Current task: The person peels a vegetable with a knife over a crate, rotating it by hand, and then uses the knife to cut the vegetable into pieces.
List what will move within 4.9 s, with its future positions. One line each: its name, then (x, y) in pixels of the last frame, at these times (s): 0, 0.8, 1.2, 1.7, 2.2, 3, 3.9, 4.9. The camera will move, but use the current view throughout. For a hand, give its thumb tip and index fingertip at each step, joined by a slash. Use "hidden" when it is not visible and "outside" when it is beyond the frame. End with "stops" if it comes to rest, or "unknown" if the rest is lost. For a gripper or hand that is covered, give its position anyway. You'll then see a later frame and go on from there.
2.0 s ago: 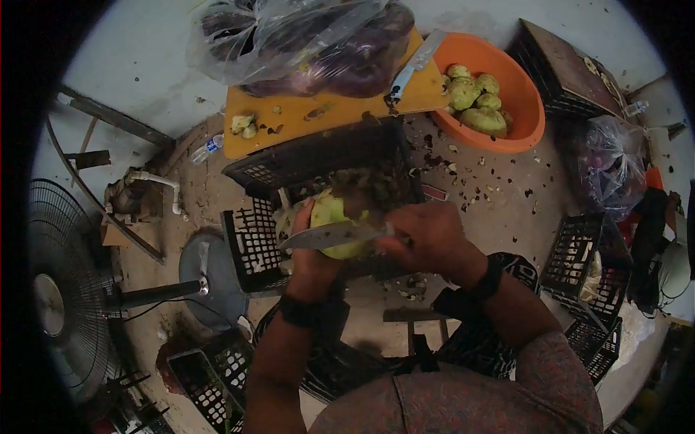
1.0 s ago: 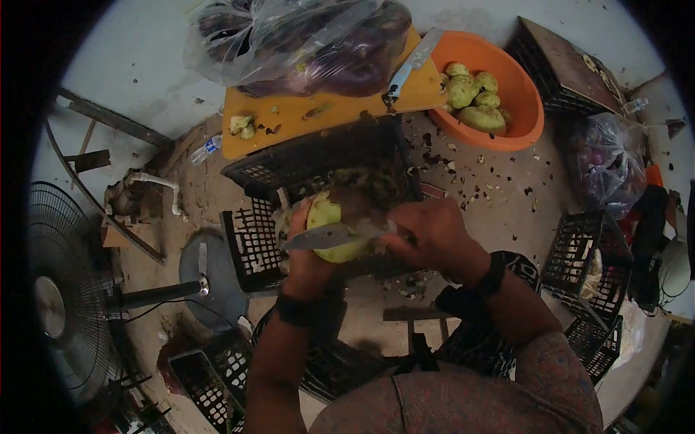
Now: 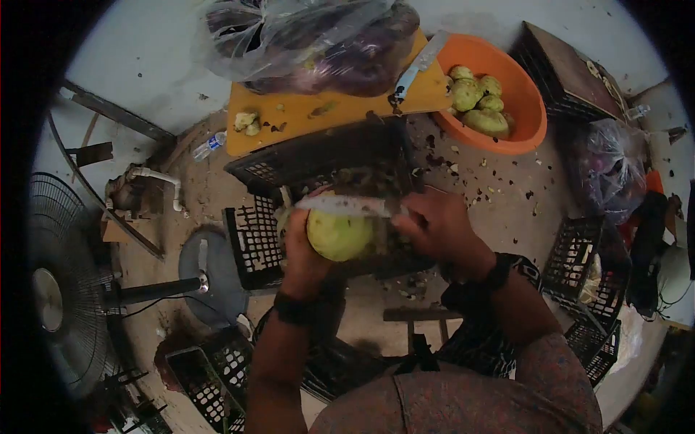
partly peeled round eggplant: (340, 228) (350, 227) (325, 214) (310, 215) (309, 204) (349, 202) (347, 206) (352, 215)
pointed steel knife with dark handle: (364, 206) (371, 205) (399, 211) (422, 217) (377, 170) (355, 220) (351, 222) (354, 231)
left hand: (304, 201)/(328, 190) (318, 199)/(343, 189) (292, 195)/(319, 183) (273, 203)/(306, 187) (273, 201)/(301, 183) (323, 204)/(344, 186) (315, 202)/(336, 183) (343, 205)/(338, 182)
right hand: (398, 218)/(410, 214) (398, 226)/(416, 221) (417, 247)/(417, 239) (425, 283)/(419, 272) (403, 213)/(407, 202) (384, 230)/(402, 223) (377, 233)/(402, 223) (379, 237)/(408, 227)

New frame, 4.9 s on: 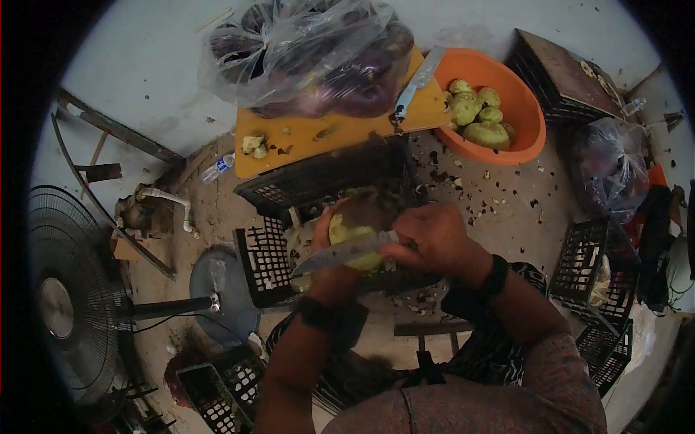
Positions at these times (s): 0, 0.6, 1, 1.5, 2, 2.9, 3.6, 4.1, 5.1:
partly peeled round eggplant: (358, 232) (358, 237) (362, 237) (343, 240) (345, 230) (351, 229) (349, 232) (346, 236) (349, 241)
pointed steel knife with dark handle: (359, 247) (368, 245) (361, 247) (366, 224) (349, 255) (351, 245) (352, 244) (355, 245) (357, 244)
left hand: (349, 223)/(344, 201) (326, 215)/(351, 201) (333, 221)/(353, 203) (311, 221)/(345, 210) (312, 226)/(351, 210) (314, 223)/(342, 208) (352, 228)/(332, 206) (309, 219)/(340, 206) (317, 218)/(346, 209)
right hand: (384, 252)/(410, 241) (393, 252)/(419, 238) (388, 254)/(412, 240) (392, 234)/(415, 230) (373, 266)/(395, 252) (375, 260)/(398, 250) (377, 255)/(401, 247) (380, 256)/(405, 241) (388, 251)/(410, 244)

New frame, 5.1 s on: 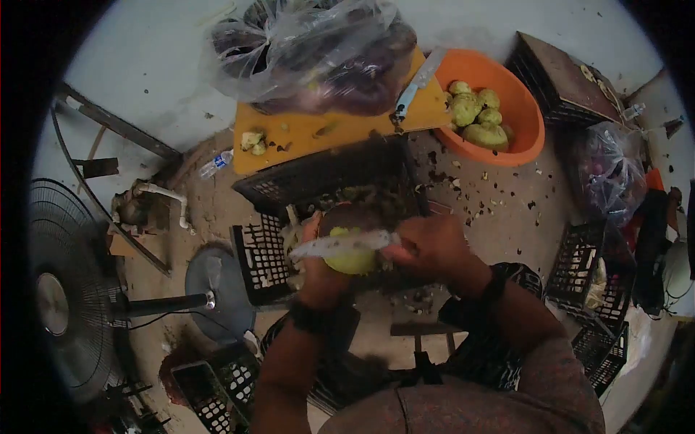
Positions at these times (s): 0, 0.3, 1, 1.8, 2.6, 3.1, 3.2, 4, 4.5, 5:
partly peeled round eggplant: (349, 239) (353, 234) (358, 238) (356, 238) (349, 241) (348, 241) (345, 237) (341, 213) (345, 214) (348, 218)
pointed steel knife with dark handle: (357, 242) (352, 253) (357, 244) (360, 248) (366, 228) (379, 198) (374, 204) (349, 242) (352, 229) (361, 226)
left hand: (317, 215)/(346, 207) (326, 215)/(351, 204) (321, 214)/(353, 203) (320, 210)/(351, 196) (319, 215)/(343, 203) (312, 217)/(346, 205) (308, 216)/(343, 204) (300, 213)/(332, 190) (300, 209)/(344, 191) (311, 210)/(349, 197)
right hand: (388, 250)/(411, 243) (377, 263)/(399, 251) (381, 258)/(402, 248) (385, 262)/(409, 249) (390, 240)/(416, 234) (400, 216)/(424, 216) (398, 221)/(421, 223) (372, 255)/(393, 244) (376, 245)/(397, 235) (384, 241)/(410, 234)

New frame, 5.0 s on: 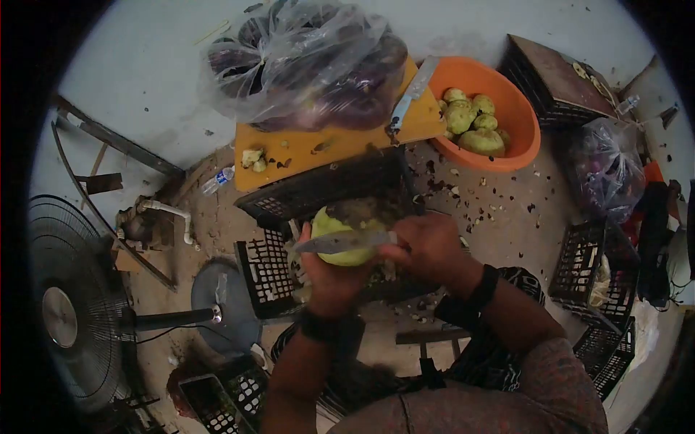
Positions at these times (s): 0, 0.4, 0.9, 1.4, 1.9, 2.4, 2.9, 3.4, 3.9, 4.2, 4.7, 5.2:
partly peeled round eggplant: (346, 232) (343, 230) (349, 234) (345, 230) (350, 234) (350, 234) (350, 237) (348, 238) (351, 235) (352, 238) (351, 232) (360, 241)
pointed steel knife with dark handle: (359, 240) (353, 227) (360, 232) (353, 213) (365, 245) (362, 242) (366, 236) (359, 228) (359, 238) (361, 236) (358, 205) (363, 235)
left hand: (311, 226)/(347, 212) (309, 226)/(335, 208) (310, 215)/(353, 207) (301, 226)/(330, 209) (306, 223)/(346, 208) (302, 227)/(341, 210) (303, 227)/(341, 212) (310, 234)/(325, 202) (333, 231)/(339, 205) (329, 233)/(332, 203) (351, 241)/(323, 201) (343, 236)/(337, 201)
right hand: (382, 253)/(406, 245) (374, 250)/(400, 247) (382, 248)/(403, 235) (380, 232)/(392, 245) (392, 252)/(416, 243) (387, 256)/(408, 246) (388, 251)/(415, 243) (379, 248)/(404, 247) (384, 251)/(405, 245) (384, 255)/(408, 247) (386, 230)/(394, 249) (389, 246)/(409, 239)

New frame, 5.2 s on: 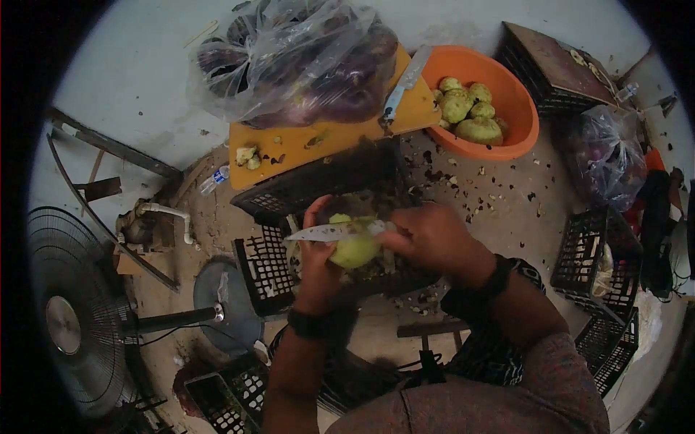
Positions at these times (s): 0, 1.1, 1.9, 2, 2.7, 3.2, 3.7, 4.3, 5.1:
partly peeled round eggplant: (351, 237) (346, 231) (351, 234) (353, 234) (352, 231) (354, 232) (345, 225) (294, 295) (386, 232)
pointed steel knife with dark handle: (354, 230) (372, 183) (349, 194) (351, 187) (351, 193) (341, 222) (388, 178) (412, 191) (383, 167)
left hand: (332, 232)/(328, 196) (338, 234)/(322, 201) (364, 248)/(333, 203) (361, 249)/(333, 203) (314, 227)/(342, 207) (317, 229)/(341, 211) (303, 216)/(343, 200) (232, 296)/(281, 262) (360, 216)/(351, 198)
right hand: (380, 240)/(402, 233) (389, 201)/(396, 241) (384, 220)/(395, 224) (386, 216)/(397, 222) (385, 226)/(405, 225) (383, 229)/(381, 214) (388, 214)/(404, 229) (428, 198)/(414, 203) (405, 200)/(396, 212)

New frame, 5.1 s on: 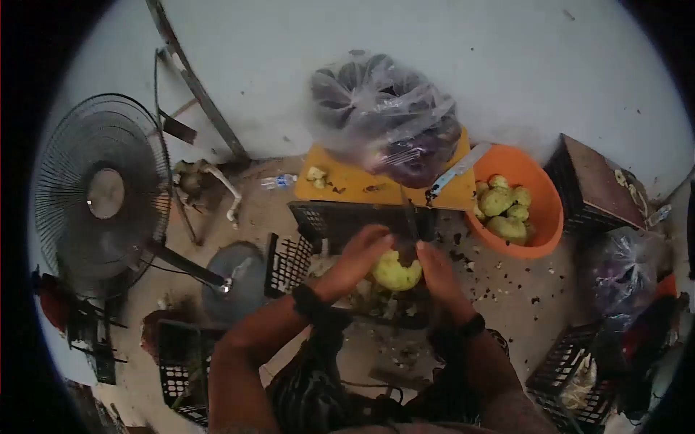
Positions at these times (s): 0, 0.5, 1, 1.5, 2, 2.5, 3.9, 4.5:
partly peeled round eggplant: (396, 264) (398, 268) (366, 266) (356, 262) (376, 270) (372, 269) (382, 274) (380, 277)
pointed steel knife with dark handle: (412, 220) (416, 225) (382, 266) (359, 283) (377, 279) (378, 274) (383, 282) (387, 282)
left hand: (384, 243)/(383, 232) (382, 248)/(408, 249) (345, 242)/(374, 242) (337, 252)/(361, 250) (356, 254)/(380, 253) (349, 253)/(374, 252) (364, 257)/(386, 255) (361, 258)/(382, 257)
right hand: (417, 247)/(409, 255) (421, 254)/(411, 257) (404, 285)/(408, 266) (380, 296)/(384, 282) (397, 295)/(402, 282) (397, 289)/(406, 282) (402, 295)/(411, 288) (409, 295)/(414, 284)

